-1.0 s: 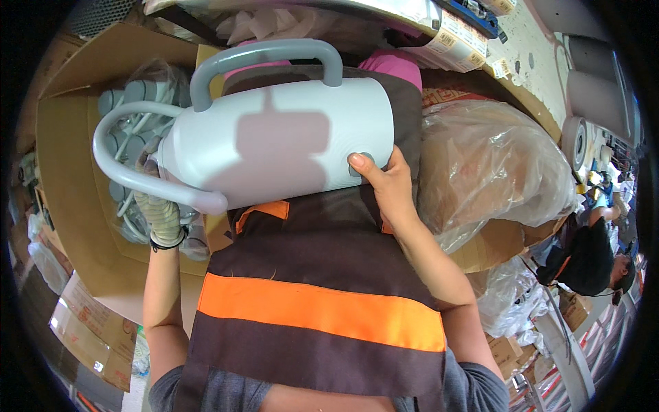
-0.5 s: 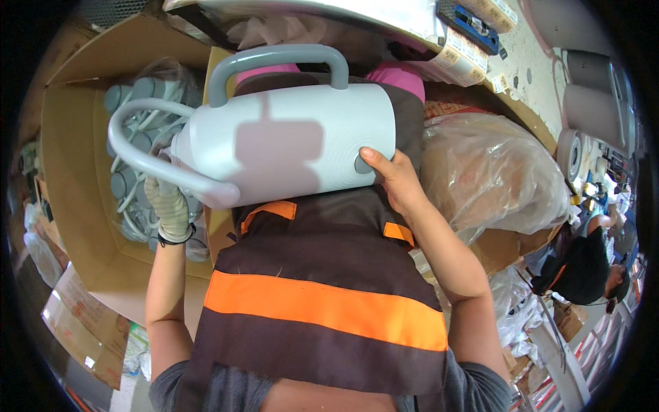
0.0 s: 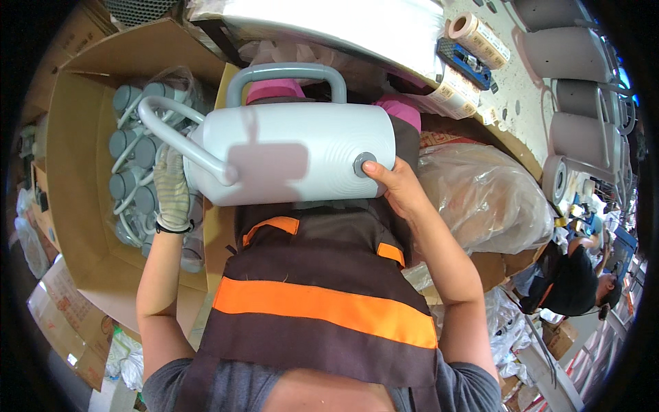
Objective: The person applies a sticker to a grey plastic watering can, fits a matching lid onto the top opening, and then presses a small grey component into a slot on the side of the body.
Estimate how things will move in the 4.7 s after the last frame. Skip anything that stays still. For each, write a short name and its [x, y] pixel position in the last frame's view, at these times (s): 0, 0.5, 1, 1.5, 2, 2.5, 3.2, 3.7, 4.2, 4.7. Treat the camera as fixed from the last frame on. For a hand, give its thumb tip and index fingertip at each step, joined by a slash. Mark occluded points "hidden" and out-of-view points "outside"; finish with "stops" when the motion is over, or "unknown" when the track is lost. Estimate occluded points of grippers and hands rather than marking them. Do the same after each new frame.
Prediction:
grey plastic watering can: [292, 152] [291, 138] [292, 142] [295, 144] [292, 147] [301, 147] [300, 129] [311, 137] [308, 135] [303, 148]
small round grey cap: [364, 165] [372, 129] [374, 146] [378, 151] [379, 156] [379, 161] [380, 146] [385, 170] [381, 167] [390, 144]
red utility knife: hidden hidden hidden hidden hidden outside outside outside [430, 175] [414, 180]
left hand: [177, 152]/[185, 140] [184, 122]/[195, 129] [189, 108]/[198, 109] [190, 119]/[196, 105] [192, 124]/[195, 106] [196, 119]/[203, 119] [196, 108]/[209, 113] [201, 100]/[211, 94] [204, 77]/[215, 76] [184, 143]/[186, 122]
right hand: [367, 163]/[361, 154] [377, 148]/[371, 138] [378, 155]/[374, 126] [370, 145]/[380, 110] [367, 154]/[389, 118] [418, 69]/[423, 71] outside outside [429, 184]/[420, 178] [407, 189]/[411, 167]

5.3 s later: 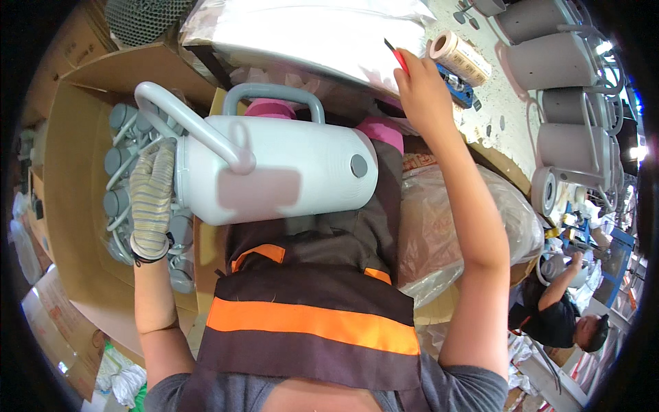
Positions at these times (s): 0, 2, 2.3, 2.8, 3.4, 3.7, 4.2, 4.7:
small round grey cap: [358, 166] [351, 153] [355, 159] [359, 159] [363, 159] [372, 160] [367, 163] [360, 163]
left hand: [166, 148]/[173, 140] [179, 126]/[189, 130] [192, 139]/[190, 131] [206, 127]/[203, 131] [202, 131]/[199, 135] [203, 132]/[202, 132] [184, 123]/[195, 121] [183, 126]/[192, 122]
right hand: [398, 70]/[403, 54] [336, 170]/[352, 146] [344, 163]/[355, 148] [363, 151]/[365, 141] [367, 152]/[369, 140] [376, 163]/[376, 149] [370, 172]/[374, 152] [363, 177]/[363, 149]

